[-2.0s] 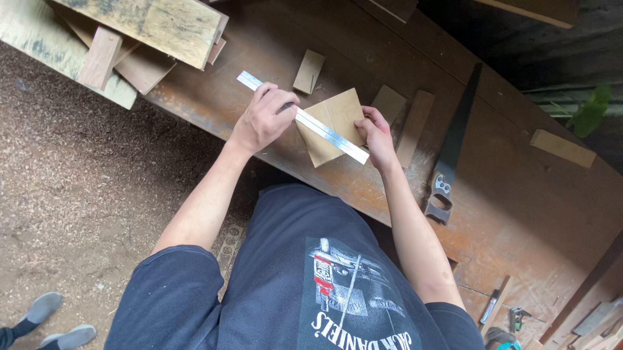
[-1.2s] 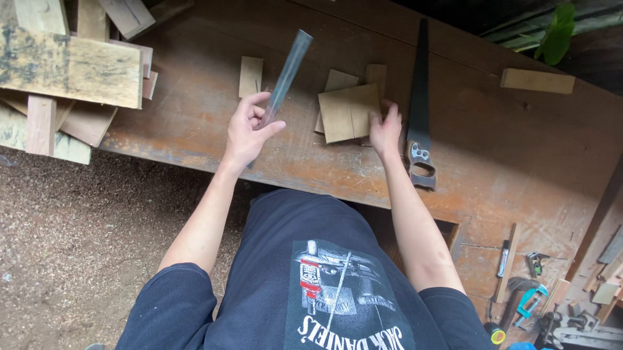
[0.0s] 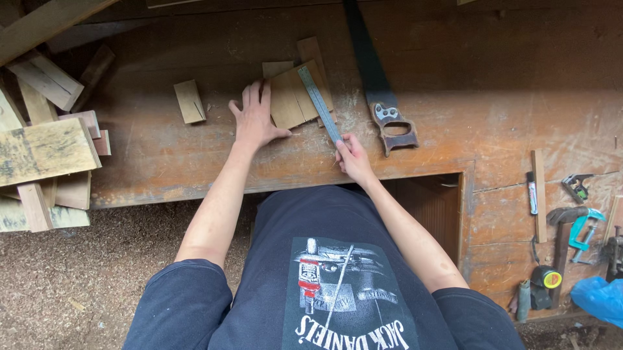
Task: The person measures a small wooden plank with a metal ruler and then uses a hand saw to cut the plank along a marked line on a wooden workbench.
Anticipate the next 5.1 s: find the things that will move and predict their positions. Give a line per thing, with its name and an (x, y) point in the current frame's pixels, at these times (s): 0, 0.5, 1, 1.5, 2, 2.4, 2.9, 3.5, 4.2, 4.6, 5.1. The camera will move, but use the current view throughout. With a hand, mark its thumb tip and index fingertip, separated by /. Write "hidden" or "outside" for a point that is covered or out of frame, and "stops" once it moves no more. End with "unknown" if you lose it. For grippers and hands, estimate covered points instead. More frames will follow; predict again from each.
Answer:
metal ruler: (320, 107) (313, 118) (352, 93) (321, 98) (336, 91) (322, 93) (310, 92) stops
square wooden plank with marked line: (293, 95) (299, 102) (293, 101) (293, 101) (290, 112) stops
left hand: (288, 136)/(264, 82) (298, 133)/(271, 79) (296, 137)/(281, 97) (260, 121)/(260, 115) (266, 149)/(253, 88) (256, 110)/(247, 100) (256, 104)/(249, 97) (256, 102)/(251, 94) stops
right hand: (339, 143)/(337, 142) (333, 148)/(333, 152) (332, 128)/(336, 114) (332, 90)/(337, 84) (347, 85)/(351, 84) (334, 87)/(341, 90) (325, 87)/(328, 89) (324, 84)/(328, 92) (324, 86)/(327, 92) (323, 85)/(327, 93) (321, 86)/(338, 85)

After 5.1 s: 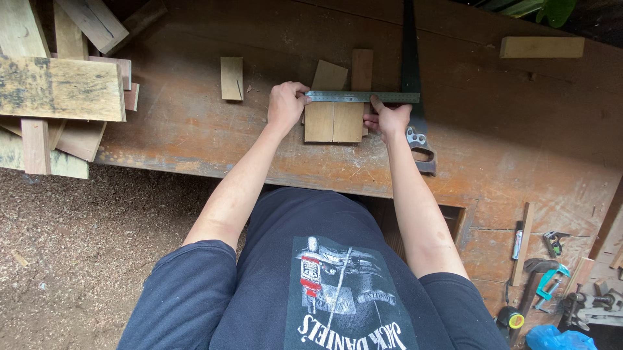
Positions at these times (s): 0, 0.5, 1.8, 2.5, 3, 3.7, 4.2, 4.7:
metal ruler: (362, 96) (363, 97) (361, 144) (360, 134) (356, 127) (359, 122) stops
square wooden plank with marked line: (334, 117) (334, 117) (341, 123) (333, 130) (323, 129) stops
left hand: (308, 98)/(306, 88) (309, 97)/(308, 88) (343, 132)/(323, 93) (319, 126)/(302, 102) (310, 123)/(299, 108) (316, 105)/(315, 90) stops
right hand: (375, 97)/(390, 99) (403, 98)/(415, 101) (383, 180)/(390, 172) (390, 159)/(391, 151) (390, 149)/(390, 141) (394, 138)/(394, 129) (401, 128)/(416, 117) (399, 136)/(406, 130)

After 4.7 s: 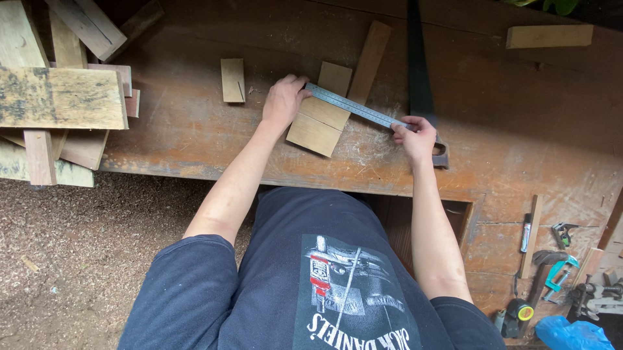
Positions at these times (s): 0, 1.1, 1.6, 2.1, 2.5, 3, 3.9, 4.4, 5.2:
metal ruler: (357, 108) (357, 110) (358, 109) (359, 109) (358, 109) (359, 109) (361, 106) (414, 79) (368, 75)
square wooden plank with marked line: (319, 122) (319, 121) (319, 120) (319, 121) (320, 121) (320, 121) (323, 119) (355, 101) (330, 104)
left hand: (310, 92)/(305, 78) (311, 91)/(313, 81) (311, 89)/(311, 81) (311, 92)/(310, 82) (311, 92)/(311, 82) (312, 92)/(311, 82) (316, 98)/(309, 79) (329, 104)/(342, 104) (306, 130)/(325, 121)
right hand: (395, 124)/(402, 118) (393, 126)/(399, 123) (393, 125)/(405, 118) (393, 125)/(405, 118) (393, 125)/(405, 118) (394, 125)/(406, 118) (406, 125)/(408, 119) (450, 125)/(449, 119) (402, 112)/(406, 109)

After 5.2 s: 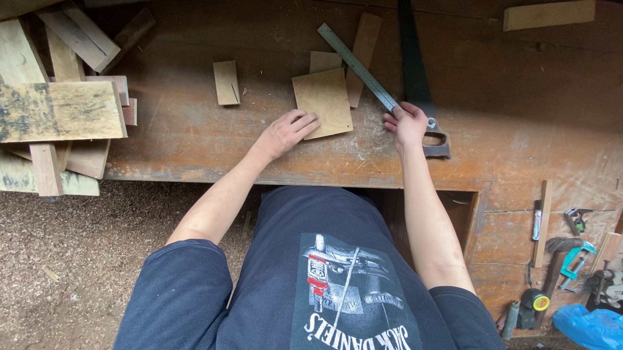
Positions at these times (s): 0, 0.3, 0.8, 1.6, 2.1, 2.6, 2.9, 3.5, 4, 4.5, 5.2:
metal ruler: (360, 71) (353, 75) (339, 118) (333, 129) (335, 130) (385, 94) (378, 73) (376, 85) stops
square wooden plank with marked line: (322, 103) (323, 104) (322, 105) (329, 107) (327, 112) (328, 97) (318, 104) (320, 99) (321, 101) (311, 108) (351, 98)
short flat wood offcut: (325, 62) (325, 62) (325, 62) (325, 62) (325, 62) (325, 62) (325, 62) (325, 62) (340, 61) (308, 66) (315, 116)
long reddish wood strip: (363, 56) (363, 56) (363, 56) (363, 56) (363, 56) (363, 56) (363, 56) (363, 56) (359, 59) (354, 47) (354, 47)
left hand: (300, 130)/(318, 120) (301, 131)/(321, 122) (303, 135)/(322, 120) (317, 88)/(313, 77) (317, 98)/(314, 82) (328, 123)/(336, 119) (309, 137)/(318, 132) (315, 137)/(316, 106) (322, 116)/(328, 53) (313, 119)/(304, 62) (316, 143)/(314, 78)
right hand: (398, 106)/(402, 103) (376, 120)/(374, 115) (355, 163)/(355, 163) (346, 164)/(345, 152) (346, 154)/(344, 138) (383, 117)/(388, 99) (376, 107)/(385, 92) (347, 113)/(358, 86) (373, 113)/(365, 89) (324, 130)/(336, 130) (383, 74)/(384, 72)

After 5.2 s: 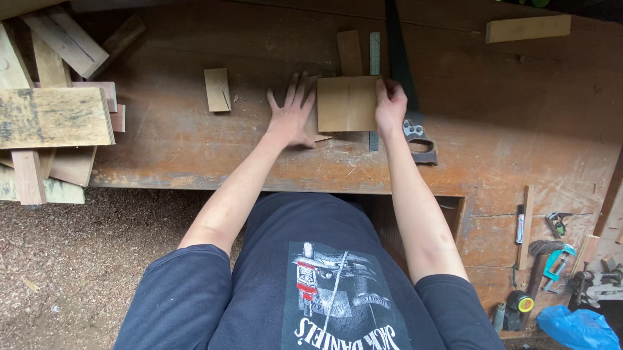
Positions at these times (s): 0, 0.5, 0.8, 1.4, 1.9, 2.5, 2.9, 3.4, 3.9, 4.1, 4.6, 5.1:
square wooden plank with marked line: (349, 104) (341, 96) (341, 96) (336, 91) stops
hand saw: (403, 83) (403, 83) (408, 90) (416, 109) (344, 122) (343, 123) (342, 125) (345, 115) (354, 109) (348, 110) (348, 125) (344, 129)
short flat wood offcut: (312, 122) (316, 114) (316, 103) (313, 122) (313, 129) stops
left hand: (313, 148)/(312, 83) (312, 143)/(319, 75) (322, 136)/(314, 72) (315, 126)/(305, 69) (314, 129)/(307, 77) (318, 129)/(324, 76) (320, 133)/(323, 82) (318, 114)/(311, 69) (315, 117)/(314, 67) (317, 116)/(315, 73) (316, 117)/(317, 82) (317, 115)/(317, 86)
right hand: (380, 81)/(380, 79) (362, 102)/(373, 71) (411, 161)/(416, 137) (417, 170)/(418, 164) (350, 189)/(355, 186) (350, 191)/(353, 188) (353, 190)/(352, 187) (355, 191)/(359, 184) (362, 172)/(361, 178) (359, 171)/(359, 175) (355, 177)/(357, 177) (352, 181)/(354, 182)

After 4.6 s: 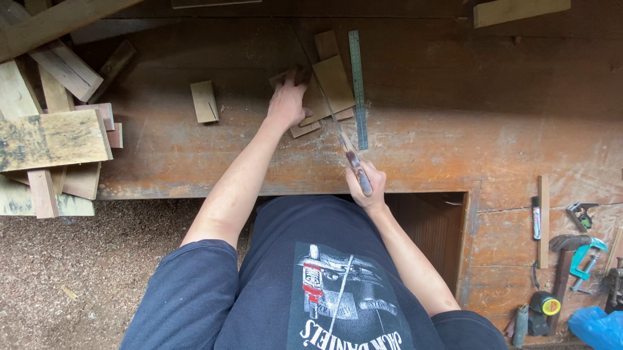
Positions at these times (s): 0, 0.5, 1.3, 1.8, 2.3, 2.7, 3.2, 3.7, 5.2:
square wooden plank with marked line: (323, 90) (323, 89) (322, 91) (324, 92) (329, 88) (329, 89) (329, 88) (330, 87) (325, 115)
hand saw: (336, 120) (335, 124) (331, 117) (333, 123) (332, 108) (331, 104) (330, 104) (335, 113) (333, 149)
short flat wood offcut: (304, 127) (304, 127) (304, 127) (304, 127) (304, 127) (304, 127) (304, 127) (304, 127) (304, 153)
left hand: (309, 117)/(306, 84) (309, 115)/(307, 88) (307, 116)/(305, 94) (312, 130)/(304, 88) (314, 128)/(306, 98) (315, 130)/(306, 99) (316, 129)/(307, 98) (317, 128)/(308, 96) (318, 154)/(305, 93)
right hand: (349, 170)/(351, 170) (348, 175)/(350, 177) (341, 168)/(343, 171) (341, 175)/(345, 179) (339, 167)/(343, 169) (338, 164)/(341, 168) (339, 164)/(343, 167) (341, 173)/(344, 175) (340, 199)/(346, 202)

